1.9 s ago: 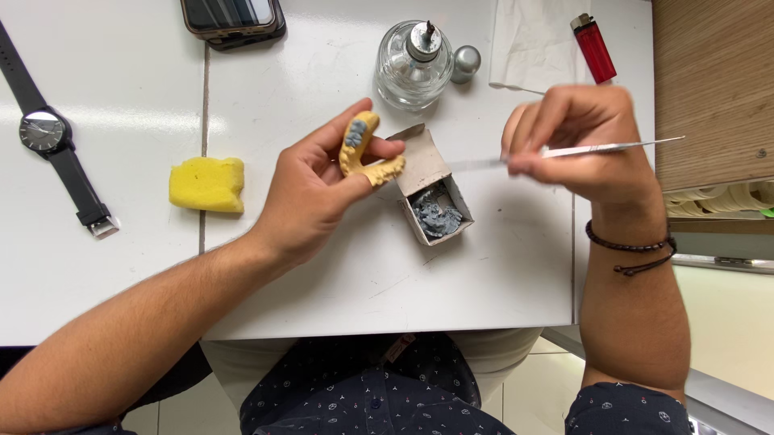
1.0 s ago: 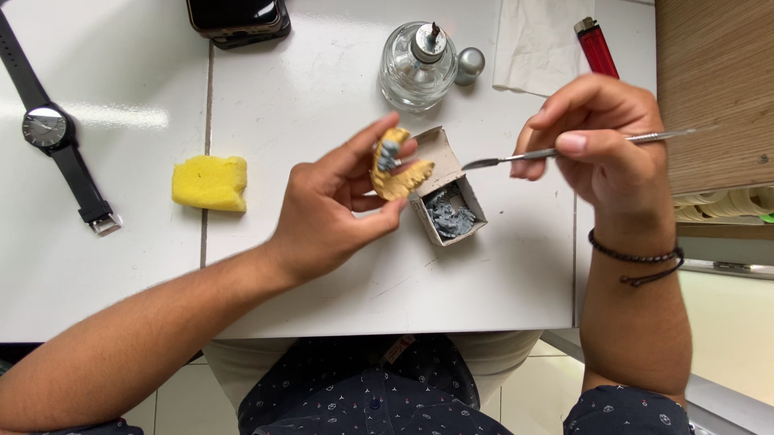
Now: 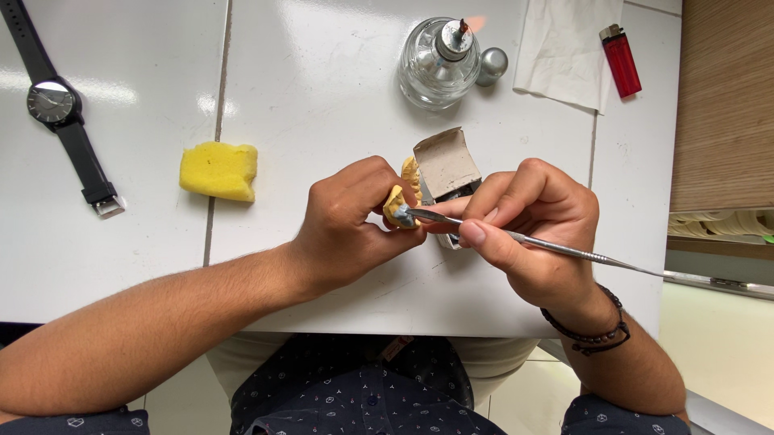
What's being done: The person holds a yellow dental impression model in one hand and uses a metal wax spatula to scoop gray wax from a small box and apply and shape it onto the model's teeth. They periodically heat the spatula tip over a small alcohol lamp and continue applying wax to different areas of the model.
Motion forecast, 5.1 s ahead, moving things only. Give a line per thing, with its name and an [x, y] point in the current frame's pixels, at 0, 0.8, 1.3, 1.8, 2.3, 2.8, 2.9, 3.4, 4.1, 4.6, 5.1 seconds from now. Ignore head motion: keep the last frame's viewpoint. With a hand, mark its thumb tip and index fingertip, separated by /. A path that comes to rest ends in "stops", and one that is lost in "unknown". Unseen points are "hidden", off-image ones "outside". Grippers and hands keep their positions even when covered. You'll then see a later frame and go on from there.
metal wax spatula: [536, 243] [539, 247] [540, 247] [540, 247] [535, 250] [537, 248] [539, 248] [535, 254] [541, 250] [592, 204] [572, 168]
left hand: [424, 226]/[410, 205] [424, 224]/[400, 205] [423, 223]/[400, 204] [424, 224]/[400, 205] [422, 223]/[401, 204] [423, 222]/[401, 203] [424, 222]/[403, 203] [420, 224]/[401, 205] [420, 222]/[402, 206] [422, 210]/[404, 203] [395, 233]/[407, 231]
right hand: [472, 218]/[495, 223] [464, 221]/[488, 226] [464, 221]/[485, 226] [468, 215]/[486, 221] [462, 221]/[482, 226] [464, 218]/[482, 223] [466, 217]/[485, 222] [456, 227]/[479, 233] [466, 218]/[485, 223] [528, 155]/[547, 170] [528, 117]/[542, 129]

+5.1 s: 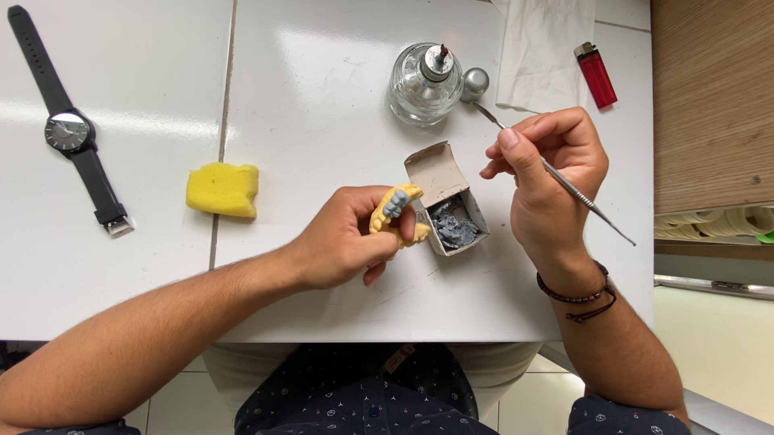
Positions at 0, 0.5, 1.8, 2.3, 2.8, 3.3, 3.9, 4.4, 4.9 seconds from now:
yellow dental model: [389, 211] [386, 209] [386, 207] [386, 209] [413, 220] [410, 175] [395, 167] [391, 168] [387, 171]
metal wax spatula: [556, 175] [547, 195] [467, 228] [469, 230] [487, 231] [557, 154] [510, 130] [496, 118] [499, 122]
left hand: [391, 243]/[403, 241] [382, 226]/[378, 238] [379, 219]/[370, 230] [375, 202]/[384, 233] [402, 257]/[402, 235] [417, 212]/[419, 185] [408, 198]/[388, 128] [396, 200]/[388, 111] [391, 203]/[390, 116]
right hand: [512, 129]/[526, 139] [531, 155]/[511, 167] [415, 214]/[429, 189] [415, 215]/[436, 194] [438, 205]/[456, 185] [583, 121]/[510, 120] [498, 131]/[502, 109] [484, 121]/[488, 98] [483, 121]/[488, 100]

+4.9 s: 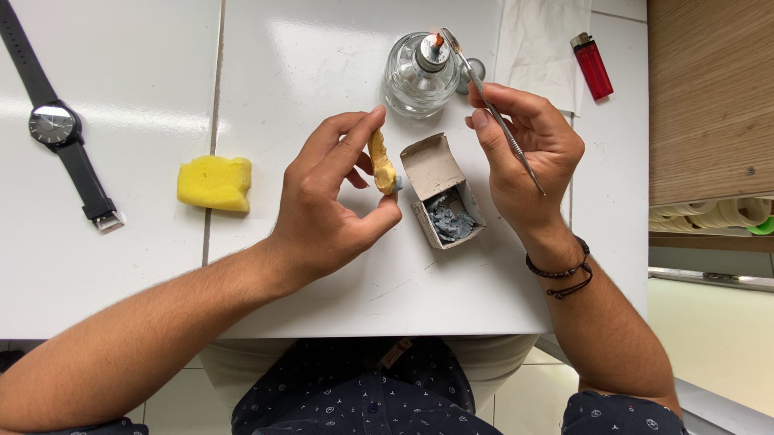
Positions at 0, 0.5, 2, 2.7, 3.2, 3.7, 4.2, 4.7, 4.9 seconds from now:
yellow dental model: [382, 164] [380, 164] [382, 183] stops
metal wax spatula: [495, 114] [529, 138] [521, 233] stops
left hand: [387, 196]/[385, 108] [383, 196]/[386, 103] [396, 215]/[382, 135] stops
right hand: [479, 113]/[484, 91] [536, 139]/[526, 122] [467, 203]/[488, 216] [463, 205]/[483, 217] [465, 205]/[484, 217] [460, 208]/[483, 222] [460, 209]/[481, 219] [465, 203]/[486, 216] [465, 202]/[487, 209]

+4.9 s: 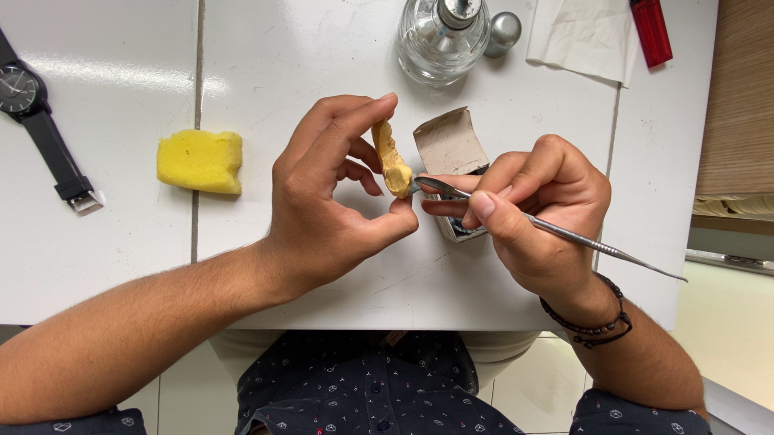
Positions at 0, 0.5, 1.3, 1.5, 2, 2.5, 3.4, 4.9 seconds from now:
yellow dental model: [392, 163] [391, 163] [390, 163] [390, 162] [390, 163] [390, 162] [409, 200] [428, 187]
metal wax spatula: [549, 228] [548, 233] [548, 233] [548, 230] [549, 231] [548, 233] [572, 182] [538, 90]
left hand: [405, 198]/[392, 108] [401, 198]/[391, 108] [402, 198]/[396, 101] [405, 198]/[392, 108] [403, 197]/[392, 106] [401, 197]/[394, 106] [390, 233]/[437, 133] [408, 224]/[426, 127]
right hand: [486, 190]/[510, 198] [481, 194]/[504, 212] [481, 193]/[506, 207] [484, 190]/[509, 198] [483, 191]/[506, 203] [478, 196]/[502, 210] [523, 145]/[544, 157] [527, 89]/[522, 56]

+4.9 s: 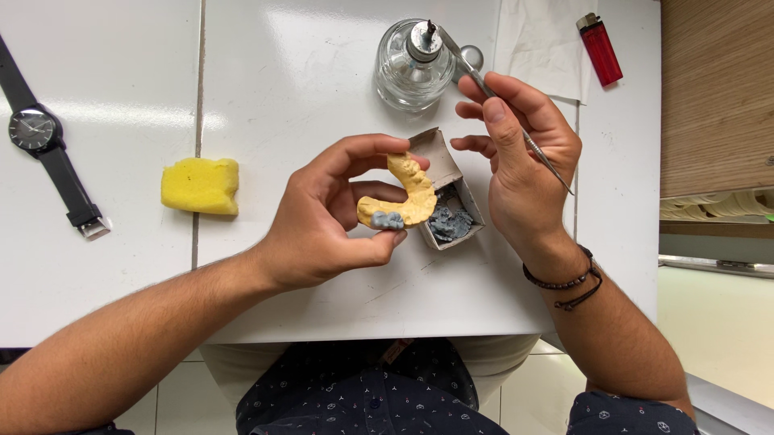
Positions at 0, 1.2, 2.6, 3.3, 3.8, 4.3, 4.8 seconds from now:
yellow dental model: [411, 201] [414, 216] [366, 138] [400, 160] [400, 175] stops
metal wax spatula: [505, 110] [496, 102] [546, 179] [538, 192] [528, 226] [537, 236] [534, 238]
left hand: [395, 237]/[406, 147] [395, 245]/[416, 174] [358, 160]/[356, 101] [398, 210]/[398, 122] [396, 218]/[411, 135] stops
right hand: [495, 109]/[489, 81] [492, 106]/[481, 65] [502, 200]/[504, 197] [484, 183]/[504, 187] [458, 211]/[486, 212] [450, 215]/[476, 221] [445, 214]/[474, 220]

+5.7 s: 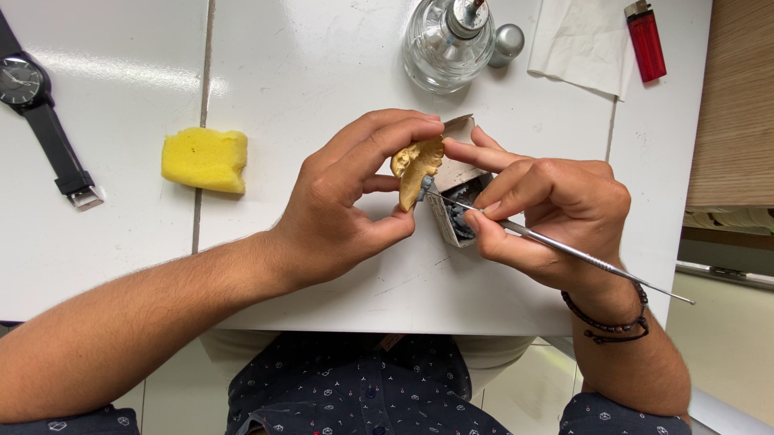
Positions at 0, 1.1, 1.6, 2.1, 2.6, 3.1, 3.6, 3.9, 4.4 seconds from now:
yellow dental model: [420, 166] [422, 159] [427, 155] [408, 128] [417, 134] [417, 137] stops
metal wax spatula: [560, 247] [563, 249] [604, 130] [546, 88] [534, 84] [576, 109] [551, 231] [547, 237] [550, 238]
left hand: [412, 206]/[442, 124] [414, 203]/[433, 117] [406, 213]/[430, 108] [403, 184]/[402, 79] [410, 189]/[413, 84] [410, 191]/[414, 89] [411, 197]/[417, 95] stops
right hand: [469, 208]/[500, 220] [475, 208]/[508, 218] [575, 105]/[586, 98] [533, 87]/[538, 65] [523, 85]/[527, 56] [559, 103]/[563, 79] [492, 200]/[521, 212] [484, 200]/[510, 212] [486, 201]/[512, 213]

